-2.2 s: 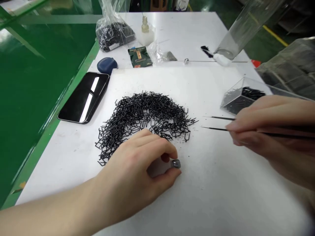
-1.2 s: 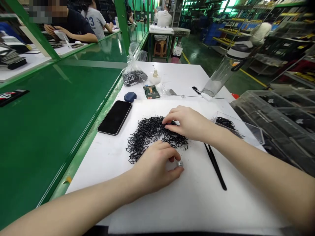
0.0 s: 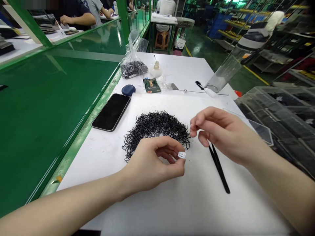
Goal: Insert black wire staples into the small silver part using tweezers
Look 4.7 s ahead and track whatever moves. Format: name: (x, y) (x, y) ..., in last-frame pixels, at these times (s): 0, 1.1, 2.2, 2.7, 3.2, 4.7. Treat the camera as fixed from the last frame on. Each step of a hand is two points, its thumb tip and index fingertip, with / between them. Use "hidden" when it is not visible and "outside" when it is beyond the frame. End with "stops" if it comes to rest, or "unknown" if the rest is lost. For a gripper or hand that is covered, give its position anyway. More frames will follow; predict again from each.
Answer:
small silver part: (182, 155) (182, 149) (184, 143) (185, 145) (185, 147) (187, 151)
black wire staple: (196, 127) (203, 136) (197, 144) (195, 146) (193, 148) (195, 152)
left hand: (183, 162)/(185, 157) (184, 166)/(187, 144) (194, 149)/(186, 141) (196, 151)/(187, 141) (194, 153)/(186, 143) (199, 161)/(189, 146)
right hand: (191, 120)/(194, 126) (196, 143)/(204, 131) (197, 145)/(203, 134) (196, 145)/(201, 136) (197, 146)/(200, 139) (193, 153)/(199, 150)

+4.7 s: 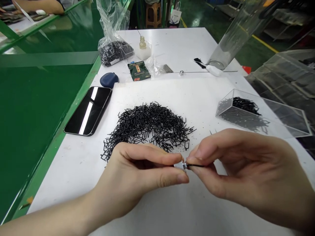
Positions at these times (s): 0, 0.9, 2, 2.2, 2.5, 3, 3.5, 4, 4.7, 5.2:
black tweezers: (229, 168) (229, 168) (229, 168) (229, 168) (229, 168) (228, 166) (297, 165) (242, 117) (242, 145) (238, 151)
small silver part: (181, 166) (179, 162) hidden hidden hidden (178, 179) (177, 179) (179, 179) (183, 179) (183, 178)
black wire staple: (194, 165) (193, 161) (202, 136) (221, 105) (267, 93) hidden hidden hidden hidden hidden
left hand: (201, 183)/(184, 159) (201, 190)/(181, 159) (184, 185)/(190, 191) (179, 181)/(187, 188) (174, 174)/(188, 187) (174, 179)/(185, 184) (187, 188)/(176, 175) (177, 189)/(184, 196) (177, 174)/(182, 186) (179, 169)/(177, 184)
right hand: (192, 163)/(200, 167) (192, 162)/(200, 165) (197, 138)/(203, 139) (223, 107)/(230, 109) (273, 92)/(275, 93) (209, 153)/(211, 138) (234, 117)/(209, 122) (215, 125)/(202, 136) (195, 146)/(193, 145) (195, 149)/(188, 152)

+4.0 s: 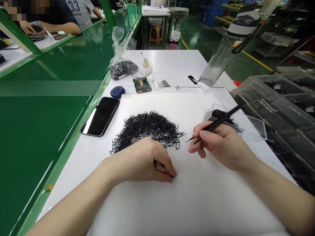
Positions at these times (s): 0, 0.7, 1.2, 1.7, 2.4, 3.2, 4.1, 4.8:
black tweezers: (214, 125) (216, 145) (214, 150) (211, 147) (211, 147) (211, 147) (212, 145) (211, 143)
left hand: (169, 180)/(174, 184) (170, 168)/(173, 176) (171, 164)/(170, 176) unknown
right hand: (195, 129)/(189, 138) (184, 146)/(182, 145) (184, 149)/(178, 151) (183, 151)/(179, 149) (184, 150)/(179, 151) (182, 151)/(178, 151) (183, 150)/(181, 149) (183, 150)/(182, 149)

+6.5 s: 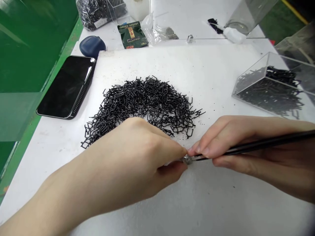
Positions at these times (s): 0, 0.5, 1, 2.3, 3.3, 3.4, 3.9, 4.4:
black tweezers: (256, 145) (252, 145) (250, 146) (252, 137) (243, 137) (243, 137) (243, 137) (239, 141)
small silver part: (187, 159) (187, 159) (187, 159) (176, 161) (176, 165) (177, 165) (177, 164) hidden
left hand: (177, 152)/(159, 176) (176, 150)/(156, 179) (176, 153)/(158, 181) (164, 157)/(163, 173) (173, 154)/(149, 179) stops
right hand: (206, 161)/(208, 165) (207, 165)/(206, 164) (207, 160)/(206, 163) (202, 156)/(206, 151) (200, 147)/(204, 148) (200, 148)/(204, 149) (197, 147)/(201, 149) (200, 150)/(199, 151)

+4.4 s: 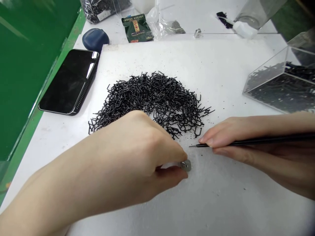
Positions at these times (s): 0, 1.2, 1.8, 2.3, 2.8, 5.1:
black tweezers: (255, 141) (276, 141) (265, 147) (263, 147) (260, 149) (262, 144)
right hand: (210, 150)/(209, 150) (218, 163)/(224, 165) (216, 157)/(224, 162) (215, 156)/(220, 159) (215, 157)/(217, 156) (212, 157)/(219, 156)

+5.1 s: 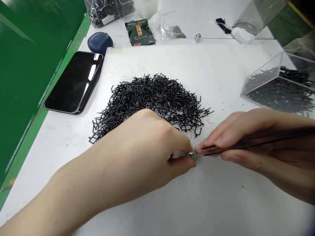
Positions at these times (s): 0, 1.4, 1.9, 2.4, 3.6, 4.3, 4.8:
black tweezers: (258, 142) (263, 139) (264, 138) (264, 137) (273, 137) (274, 131) (275, 132)
left hand: (186, 153)/(167, 169) (183, 157)/(173, 167) (185, 153)/(170, 166) (184, 153)/(169, 166) (190, 149)/(178, 176) (190, 151)/(176, 180) (189, 154)/(192, 155)
right hand: (212, 155)/(218, 153) (215, 162)/(220, 153) (212, 159)/(215, 151) (211, 159)/(215, 149) (214, 159)/(222, 153) (208, 151)/(216, 147) (211, 157)/(220, 151)

